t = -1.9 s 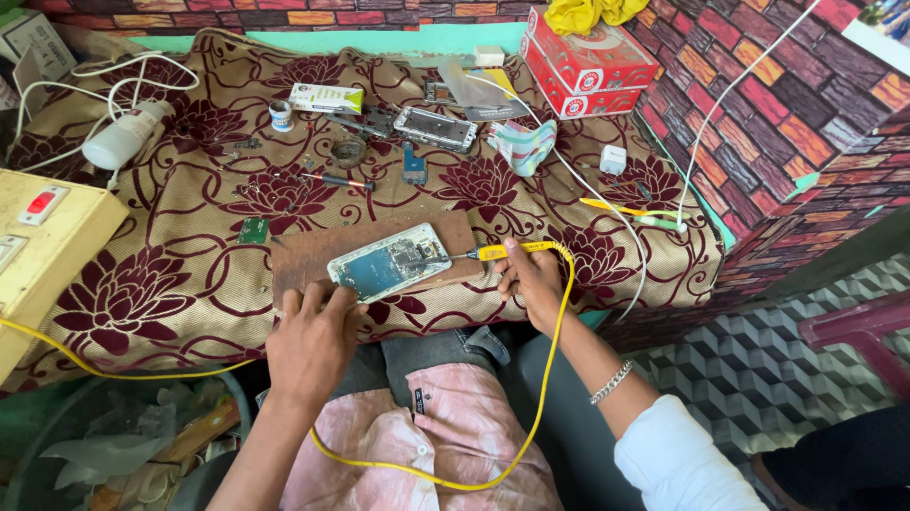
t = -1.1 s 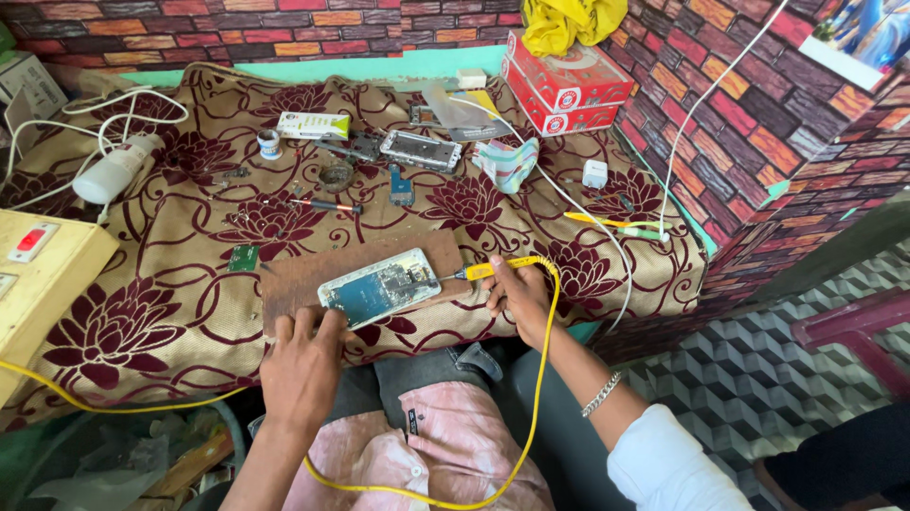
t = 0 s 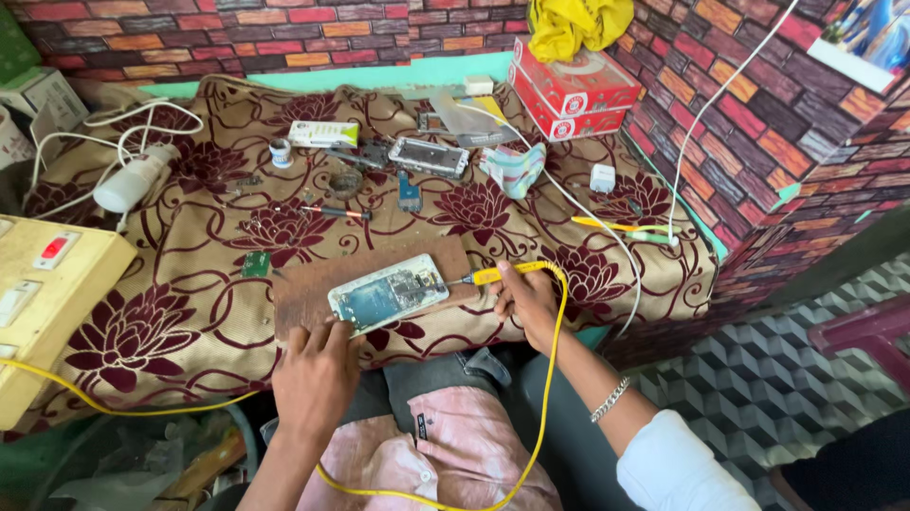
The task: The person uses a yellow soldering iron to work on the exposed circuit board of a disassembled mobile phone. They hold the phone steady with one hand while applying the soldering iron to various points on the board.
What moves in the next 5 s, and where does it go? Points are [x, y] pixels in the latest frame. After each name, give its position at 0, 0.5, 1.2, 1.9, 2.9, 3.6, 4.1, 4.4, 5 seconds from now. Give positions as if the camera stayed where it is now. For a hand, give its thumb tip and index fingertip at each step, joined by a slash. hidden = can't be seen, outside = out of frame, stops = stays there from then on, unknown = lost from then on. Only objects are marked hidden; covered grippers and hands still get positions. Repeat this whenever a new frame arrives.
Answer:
white opened phone with blue circuit board: [388, 294] [390, 291] [388, 293] [397, 323] [404, 316] [399, 306] [395, 299] [394, 295] [370, 292]
left hand: [356, 341]/[345, 330] [349, 340]/[349, 324] [358, 335]/[346, 333] [363, 342]/[351, 342] [379, 359]/[348, 301] [365, 338]/[342, 310] [371, 336]/[339, 319] [368, 334]/[336, 316] [345, 333]/[314, 308]
right hand: [505, 264]/[492, 283] [506, 263]/[494, 279] [503, 266]/[493, 282] [496, 270]/[487, 284] [506, 263]/[496, 276] [517, 260]/[501, 271] [500, 264]/[491, 261] [510, 263]/[502, 248] [502, 271]/[486, 269]

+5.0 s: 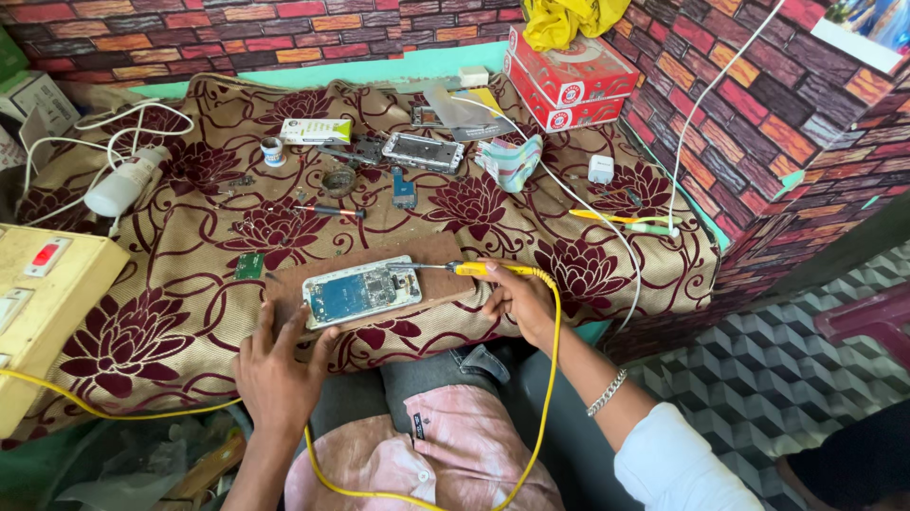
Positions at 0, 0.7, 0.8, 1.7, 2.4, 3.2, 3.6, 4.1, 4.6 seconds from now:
left hand: [335, 335]/[302, 310] [328, 337]/[304, 321] [329, 339]/[307, 325] [449, 341]/[451, 346] [452, 360]/[455, 360] [463, 370]/[463, 365] [472, 373]/[463, 354] [473, 379]/[454, 340] [450, 383]/[445, 344]
right hand: [495, 267]/[479, 266] [498, 266]/[486, 273] [497, 266]/[485, 272] [497, 267]/[487, 281] [500, 266]/[491, 279] [497, 268]/[486, 280] [496, 269]/[484, 285] [499, 268]/[488, 284] [501, 266]/[492, 281]

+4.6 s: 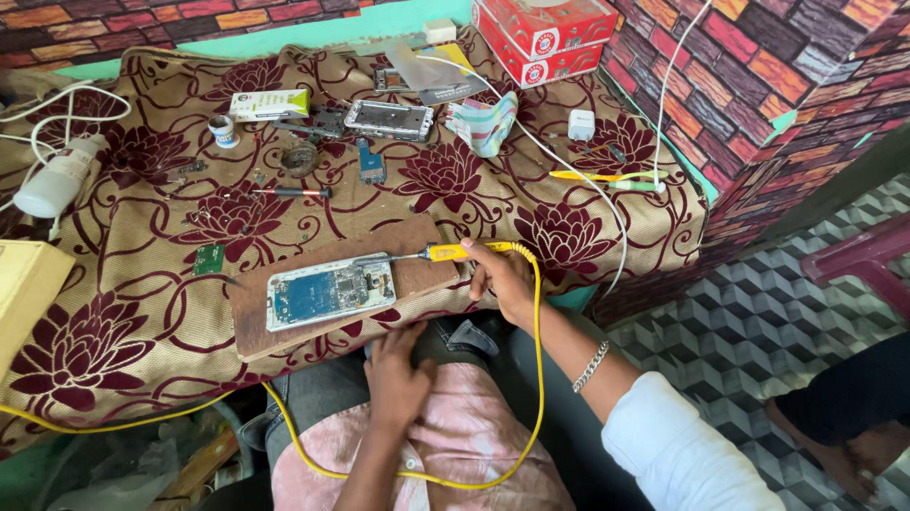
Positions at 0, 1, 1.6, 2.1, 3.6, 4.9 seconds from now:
yellow soldering iron: [452, 251] [454, 253] [454, 251] [453, 255] [457, 250] [468, 241]
white opened phone with blue circuit board: [331, 291] [331, 291] [331, 291] [331, 291] [331, 291] [350, 301]
left hand: [427, 368]/[419, 328] [437, 337]/[433, 324] [430, 339]/[424, 317] [426, 336]/[421, 331] [443, 345]/[436, 351] [331, 354]/[298, 314]
right hand: [470, 244]/[462, 259] [471, 244]/[460, 261] [470, 244]/[463, 260] [471, 246]/[462, 263] [474, 240]/[462, 259] [474, 238]/[466, 232]

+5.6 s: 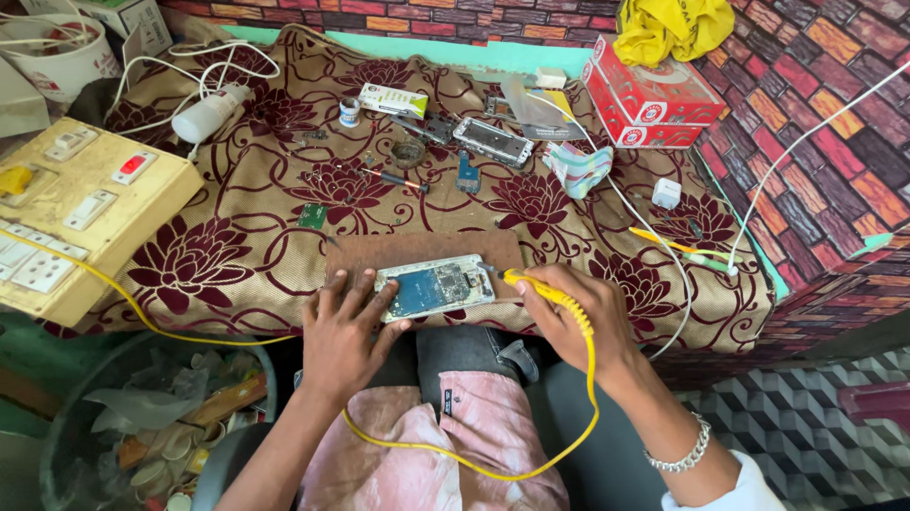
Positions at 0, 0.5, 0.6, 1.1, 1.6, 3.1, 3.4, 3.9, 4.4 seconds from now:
yellow soldering iron: [529, 284] [541, 274] [539, 278] [541, 290] [564, 267] [539, 272] [531, 277] stops
left hand: [405, 326]/[390, 283] [404, 324]/[391, 281] [404, 325]/[391, 283] [402, 323]/[388, 279] [404, 323]/[389, 279] [406, 320]/[391, 279] [400, 318]/[392, 278] [388, 318]/[388, 278] [385, 319]/[388, 278]
right hand: [524, 286]/[531, 276] [547, 270]/[547, 272] [546, 274]/[551, 278] [555, 288]/[567, 300] [585, 255]/[579, 265] [551, 270]/[553, 277] [540, 277]/[544, 284] stops

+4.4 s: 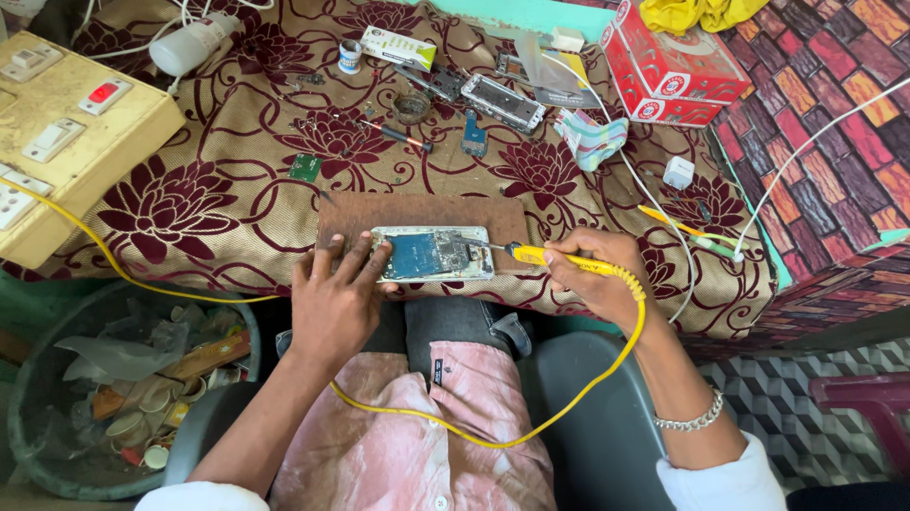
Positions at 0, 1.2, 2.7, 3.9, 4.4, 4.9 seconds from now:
yellow soldering iron: [537, 255] [556, 245] [519, 266] [505, 289] [504, 286] [509, 263]
white opened phone with blue circuit board: [432, 254] [434, 250] [432, 242] [429, 252] [431, 245] [428, 234]
left hand: [378, 287]/[385, 244] [392, 284]/[384, 241] [406, 287]/[385, 244] [408, 285]/[379, 246] [403, 284]/[383, 245] [398, 282]/[387, 247]
right hand: [548, 259]/[550, 261] [573, 247]/[569, 250] [515, 270]/[522, 263] [500, 286]/[509, 286] [499, 282]/[512, 288] [518, 254]/[532, 280]

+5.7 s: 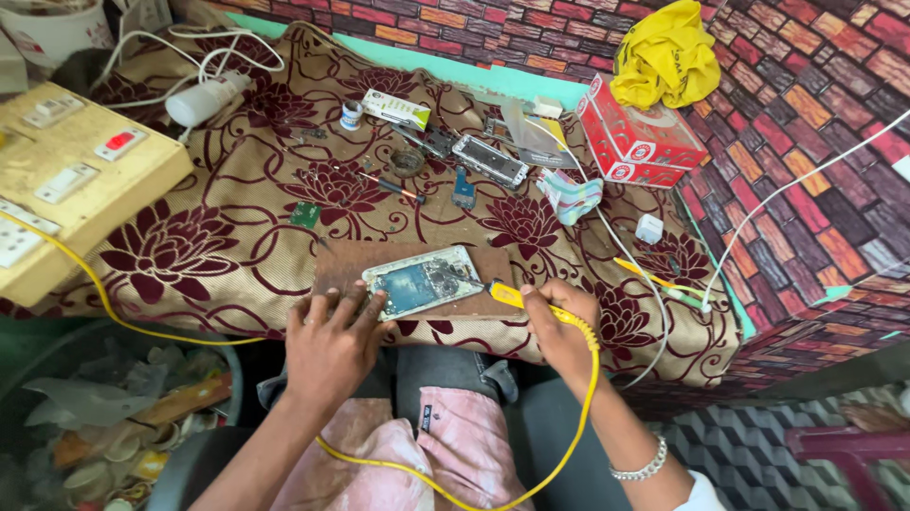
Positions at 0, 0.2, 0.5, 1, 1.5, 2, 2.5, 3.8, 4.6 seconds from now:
left hand: [387, 325]/[379, 291] [380, 323]/[378, 289] [372, 322]/[378, 289] [369, 321]/[379, 290] [370, 320]/[378, 289] [369, 321]/[378, 289] [394, 322]/[377, 290] stops
right hand: [526, 290]/[531, 314] [533, 291]/[540, 318] [544, 290]/[543, 306] [541, 291]/[548, 311] [545, 289]/[551, 308] [541, 295]/[549, 310] [533, 304]/[536, 305] [531, 304]/[529, 298] [524, 306]/[521, 297]

